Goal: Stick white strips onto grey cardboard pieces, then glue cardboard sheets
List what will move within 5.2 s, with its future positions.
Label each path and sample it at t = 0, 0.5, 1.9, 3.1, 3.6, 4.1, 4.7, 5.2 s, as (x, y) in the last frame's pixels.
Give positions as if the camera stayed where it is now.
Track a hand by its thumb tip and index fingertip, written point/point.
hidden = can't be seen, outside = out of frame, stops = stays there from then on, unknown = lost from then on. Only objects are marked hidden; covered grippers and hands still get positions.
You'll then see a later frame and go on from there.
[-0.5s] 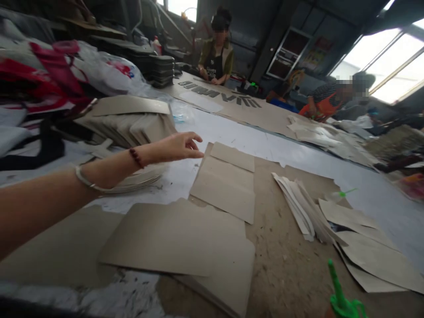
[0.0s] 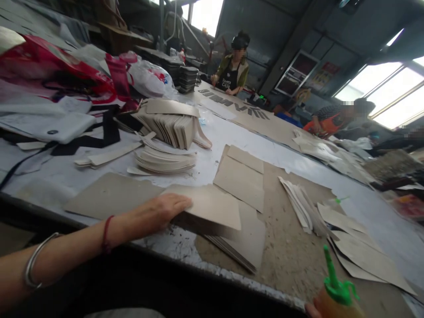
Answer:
glue bottle with green nozzle: hidden outside (248, 226) (273, 244) (312, 278) (301, 269) (299, 265) (293, 262)
grey cardboard sheet with tab: (201, 207) (227, 213) (223, 213) stops
left hand: (175, 204)/(192, 203) (208, 210)/(225, 209) (210, 240)/(224, 234) unknown

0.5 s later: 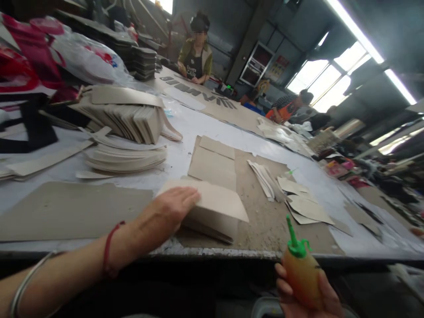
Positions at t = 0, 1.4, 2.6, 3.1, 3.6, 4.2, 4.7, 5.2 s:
glue bottle with green nozzle: (301, 274) (222, 207) (243, 216) (272, 232) (265, 229) (264, 226) (259, 225) (263, 230)
left hand: (183, 200)/(199, 195) (190, 228)/(202, 219) unknown
right hand: (318, 272)/(297, 259) (215, 207)/(228, 199) (242, 213)/(249, 210) (270, 231)/(274, 229) (259, 224)/(269, 223) (257, 224)/(269, 220) (252, 224)/(263, 219) (255, 227)/(267, 222)

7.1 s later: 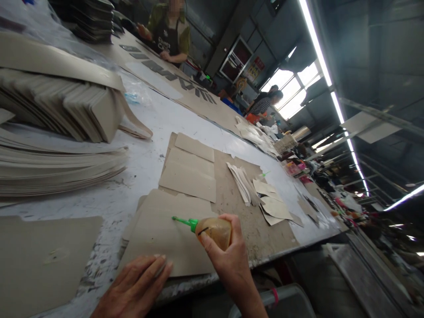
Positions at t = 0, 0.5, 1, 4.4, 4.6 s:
glue bottle with green nozzle: (213, 232) (232, 237) (204, 228) (217, 228) (210, 229)
left hand: (153, 291)/(172, 269) (149, 285)/(173, 268) (152, 288)/(171, 268) (151, 282)/(172, 266) (150, 282)/(172, 265)
right hand: (205, 235)/(218, 221) (225, 238)/(235, 227) (195, 232)/(209, 216) (210, 230)/(222, 218) (214, 224)/(215, 215)

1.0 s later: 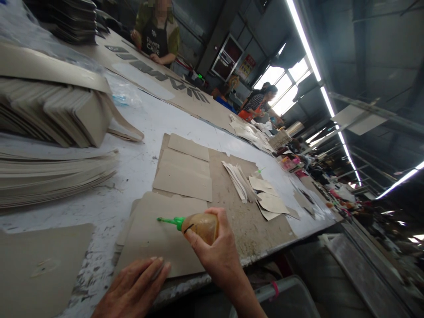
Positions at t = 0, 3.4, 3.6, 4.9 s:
glue bottle with green nozzle: (199, 228) (213, 227) (205, 228) (226, 230)
left hand: (148, 292)/(167, 270) (147, 286)/(169, 268) (146, 286)/(168, 267) (172, 267)/(190, 251)
right hand: (190, 233)/(204, 216) (205, 229)/(217, 217) (208, 223)/(210, 214) (219, 230)/(230, 222)

